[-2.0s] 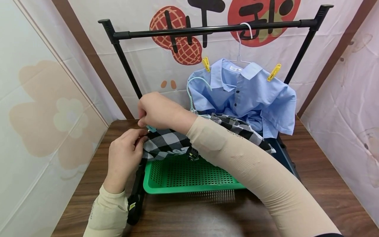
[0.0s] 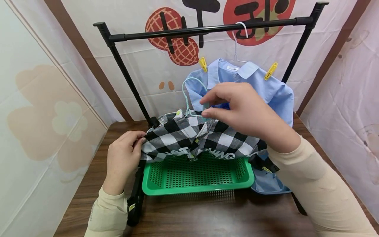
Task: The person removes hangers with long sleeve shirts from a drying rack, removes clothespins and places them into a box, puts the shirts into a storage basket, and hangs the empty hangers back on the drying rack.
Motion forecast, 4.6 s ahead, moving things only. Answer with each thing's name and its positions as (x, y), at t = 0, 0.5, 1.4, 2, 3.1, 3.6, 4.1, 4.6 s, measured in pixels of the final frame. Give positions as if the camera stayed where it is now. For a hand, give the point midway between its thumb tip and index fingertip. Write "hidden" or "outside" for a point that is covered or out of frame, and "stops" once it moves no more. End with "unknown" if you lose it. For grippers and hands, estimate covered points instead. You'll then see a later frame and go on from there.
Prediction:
teal clothespin: (205, 111) (232, 113) (270, 121) (283, 128) (281, 130) (272, 163) stops
right hand: (194, 110) (223, 109) (268, 120) (279, 127) (273, 129) (273, 129) (261, 134) (251, 136)

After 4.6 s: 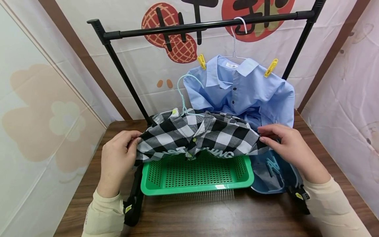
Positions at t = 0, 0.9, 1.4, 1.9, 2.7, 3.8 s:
black and white checkered shirt: (201, 136) (202, 137) (201, 137) (201, 137) (204, 137) (215, 135)
mint green wire hanger: (187, 114) (191, 117) (193, 118) (195, 119) (196, 119) (205, 120)
left hand: (133, 135) (134, 136) (136, 137) (137, 137) (143, 134) (157, 136)
right hand: (252, 134) (248, 136) (246, 139) (248, 139) (250, 138) (266, 129)

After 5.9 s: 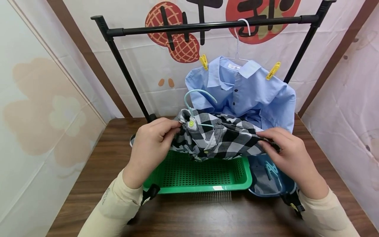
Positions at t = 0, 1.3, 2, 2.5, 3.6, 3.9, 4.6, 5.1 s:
black and white checkered shirt: (212, 138) (206, 137) stops
mint green wire hanger: (198, 124) (198, 122) (191, 123) (189, 123) (183, 125) stops
left hand: (174, 128) (171, 126) (163, 129) (159, 129) (152, 128) (150, 127) stops
right hand: (250, 140) (216, 128) (228, 130) (234, 131) (239, 137) (241, 139) (242, 143) (242, 143)

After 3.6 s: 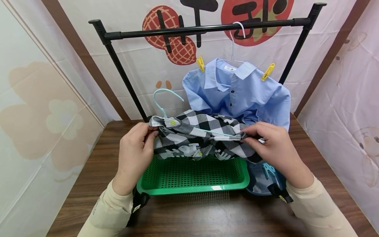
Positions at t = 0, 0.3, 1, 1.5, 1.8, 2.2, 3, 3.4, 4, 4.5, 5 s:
mint green wire hanger: (181, 126) (180, 125) (179, 125) (178, 125) (179, 125) (178, 124) (179, 121) (176, 118) (180, 120) (186, 123) (187, 123)
left hand: (150, 130) (148, 128) (148, 127) (146, 128) (147, 127) (146, 128) (148, 127) (150, 128) (155, 128) (162, 128) (164, 128)
right hand: (236, 137) (238, 138) (239, 143) (239, 143) (240, 142) (240, 140) (243, 139) (240, 139) (234, 145) (223, 155) (223, 158)

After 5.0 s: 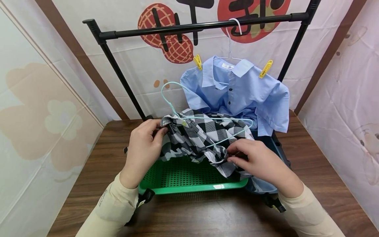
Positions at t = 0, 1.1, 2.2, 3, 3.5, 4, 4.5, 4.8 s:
mint green wire hanger: (184, 122) (192, 129) (193, 128) (196, 126) (197, 125) (198, 124) (203, 123) (207, 123)
left hand: (160, 127) (167, 132) (167, 131) (160, 134) (157, 139) (154, 140) (151, 143) (150, 144)
right hand: (220, 157) (240, 136) (240, 133) (243, 130) (247, 129) (252, 127) (256, 124) (260, 123)

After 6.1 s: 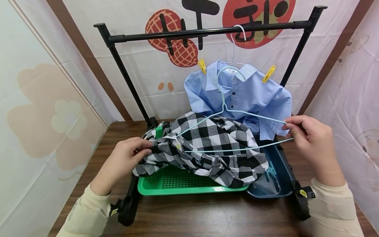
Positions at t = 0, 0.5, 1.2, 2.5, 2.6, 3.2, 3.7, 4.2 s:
mint green wire hanger: (226, 122) (235, 122) (250, 113) (247, 113) (247, 113) (243, 115) stops
left hand: (145, 149) (143, 150) (141, 153) (141, 138) (139, 134) (124, 103) (115, 83) (110, 67)
right hand: (278, 122) (289, 122) (305, 118) (301, 118) (300, 118) (297, 118) stops

